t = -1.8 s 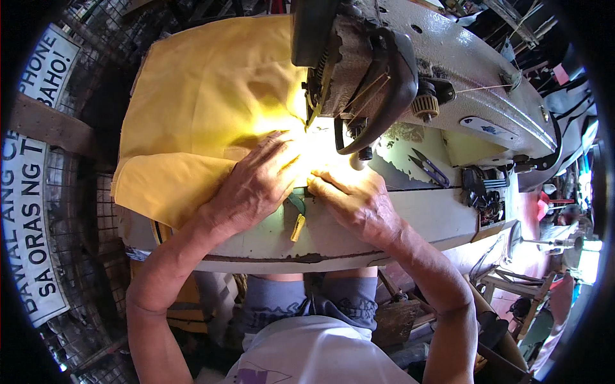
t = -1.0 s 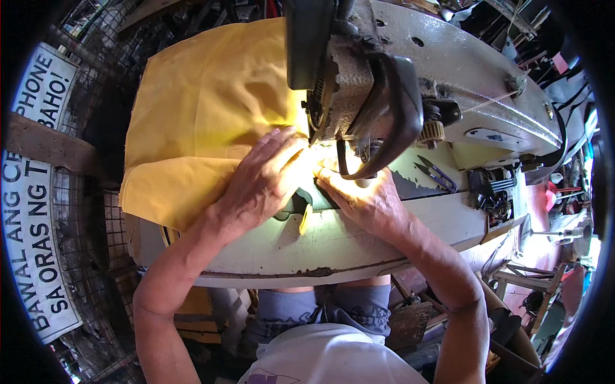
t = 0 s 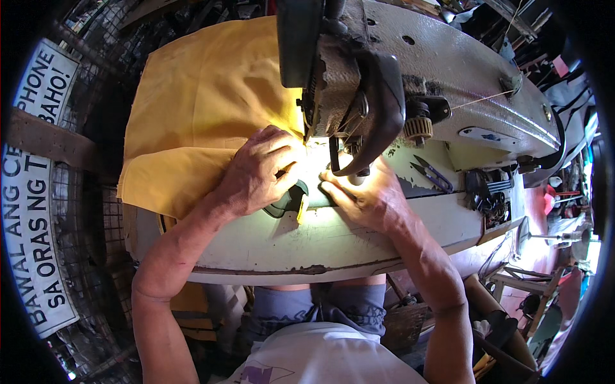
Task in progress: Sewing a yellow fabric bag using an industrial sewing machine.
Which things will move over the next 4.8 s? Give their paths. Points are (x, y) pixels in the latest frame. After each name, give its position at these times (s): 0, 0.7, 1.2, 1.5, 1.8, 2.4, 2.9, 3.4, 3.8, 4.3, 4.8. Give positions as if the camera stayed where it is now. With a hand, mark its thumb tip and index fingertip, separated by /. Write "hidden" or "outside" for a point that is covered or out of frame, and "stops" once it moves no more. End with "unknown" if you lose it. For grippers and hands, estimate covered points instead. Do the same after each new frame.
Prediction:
yellow fabric bag panel with black zipper: (217, 113) (212, 115) (211, 114) (214, 113) (215, 115) (209, 109) (210, 110) (208, 105) stops
left hand: (301, 169)/(300, 162) (295, 176)/(299, 163) (295, 178)/(299, 165) (297, 176)/(299, 163) (298, 177)/(300, 166) (291, 182)/(294, 171) (289, 182)/(296, 168) (291, 181)/(294, 170) (289, 172)/(298, 160) (297, 162)/(300, 153) (298, 151)/(298, 143)
right hand: (339, 186)/(339, 176) (359, 174)/(355, 160) (351, 176)/(354, 174) (352, 178)/(354, 175) (350, 172)/(347, 169) (347, 170)/(349, 156) (352, 174)/(348, 156) (352, 175)/(353, 161) (361, 166)/(361, 155) (460, 189)/(474, 171) (476, 189)/(501, 179)

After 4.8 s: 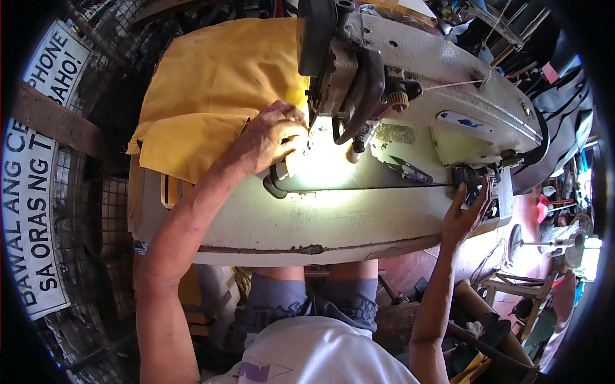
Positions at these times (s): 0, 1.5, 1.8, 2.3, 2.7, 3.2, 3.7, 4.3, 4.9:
yellow fabric bag panel with black zipper: (227, 96) (220, 106) (229, 99) (201, 138) (182, 178) (177, 174) (176, 177) (175, 177) (176, 169)
thread snips: (411, 171) (411, 171) (411, 171) (411, 171) (411, 171) (415, 174) (262, 185) (255, 185) (363, 179)
left hand: (302, 142)/(303, 135) (300, 160)/(301, 151) (303, 150)/(307, 138) (289, 164)/(297, 126) (264, 191)/(264, 162) (286, 169)/(275, 169) (300, 158)/(289, 151) (302, 151)/(284, 143) (308, 157)/(295, 151)
right hand: (465, 185)/(488, 175) (535, 138)/(547, 127) (540, 118)/(539, 103) (538, 121)/(536, 107) (546, 143)/(544, 138) (423, 174)/(422, 158) (311, 193)/(313, 176) (306, 187)/(311, 177) (380, 183)/(392, 178)

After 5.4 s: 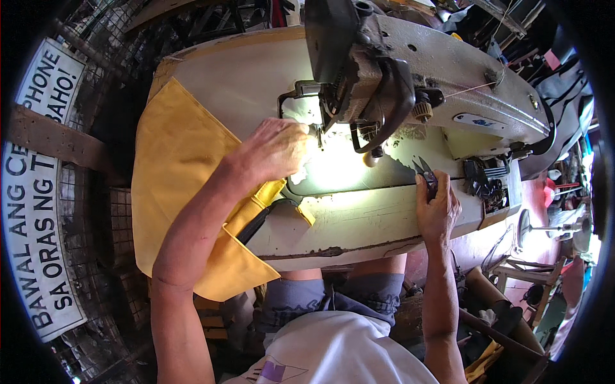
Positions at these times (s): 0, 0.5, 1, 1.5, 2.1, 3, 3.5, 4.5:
yellow fabric bag panel with black zipper: (192, 178) (192, 178) (192, 178) (192, 178) (214, 193) (198, 208) (200, 213) (173, 215)
thread snips: (427, 177) (431, 181) (426, 189) (432, 196) (211, 343) (177, 327) (234, 305) (420, 191)
left hand: (301, 158)/(304, 149) (317, 104)/(305, 97) (251, 122)/(253, 106) (217, 130)/(201, 115) (181, 292)/(192, 285) (202, 300)/(199, 301) (195, 308)/(192, 308) (216, 257)/(183, 209)
right hand: (421, 179)/(433, 175) (421, 178)/(433, 172) (420, 171)/(431, 164) (425, 165)/(436, 154) (265, 278)/(251, 268) (205, 302)/(195, 298) (202, 311)/(187, 304) (422, 163)/(430, 146)

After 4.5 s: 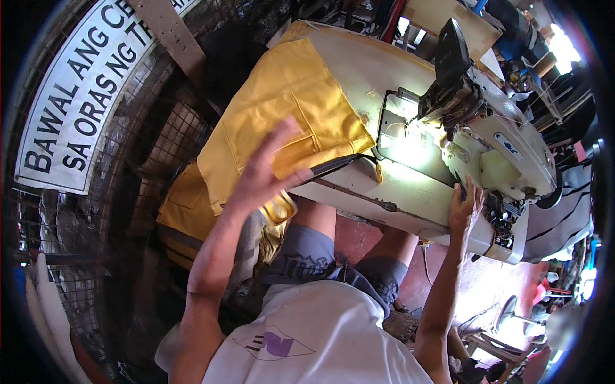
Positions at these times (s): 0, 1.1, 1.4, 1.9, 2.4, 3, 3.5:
yellow fabric bag panel with black zipper: (283, 120) (212, 209) (200, 207) (208, 207) (212, 201) stops
thread snips: (460, 187) (470, 186) (472, 185) (474, 188) (466, 190) stops
left hand: (302, 169)/(291, 121) (222, 214)/(211, 212) (161, 188)/(152, 177) (227, 223)/(210, 208) (275, 241)/(274, 230) (397, 165)/(394, 134) (382, 88)/(383, 66)
right hand: (459, 185)/(469, 174) (468, 183)/(473, 178) (472, 185)/(476, 179) (472, 188)/(476, 181) (465, 193)/(472, 186) (462, 195)/(469, 188) (461, 196)/(469, 189)

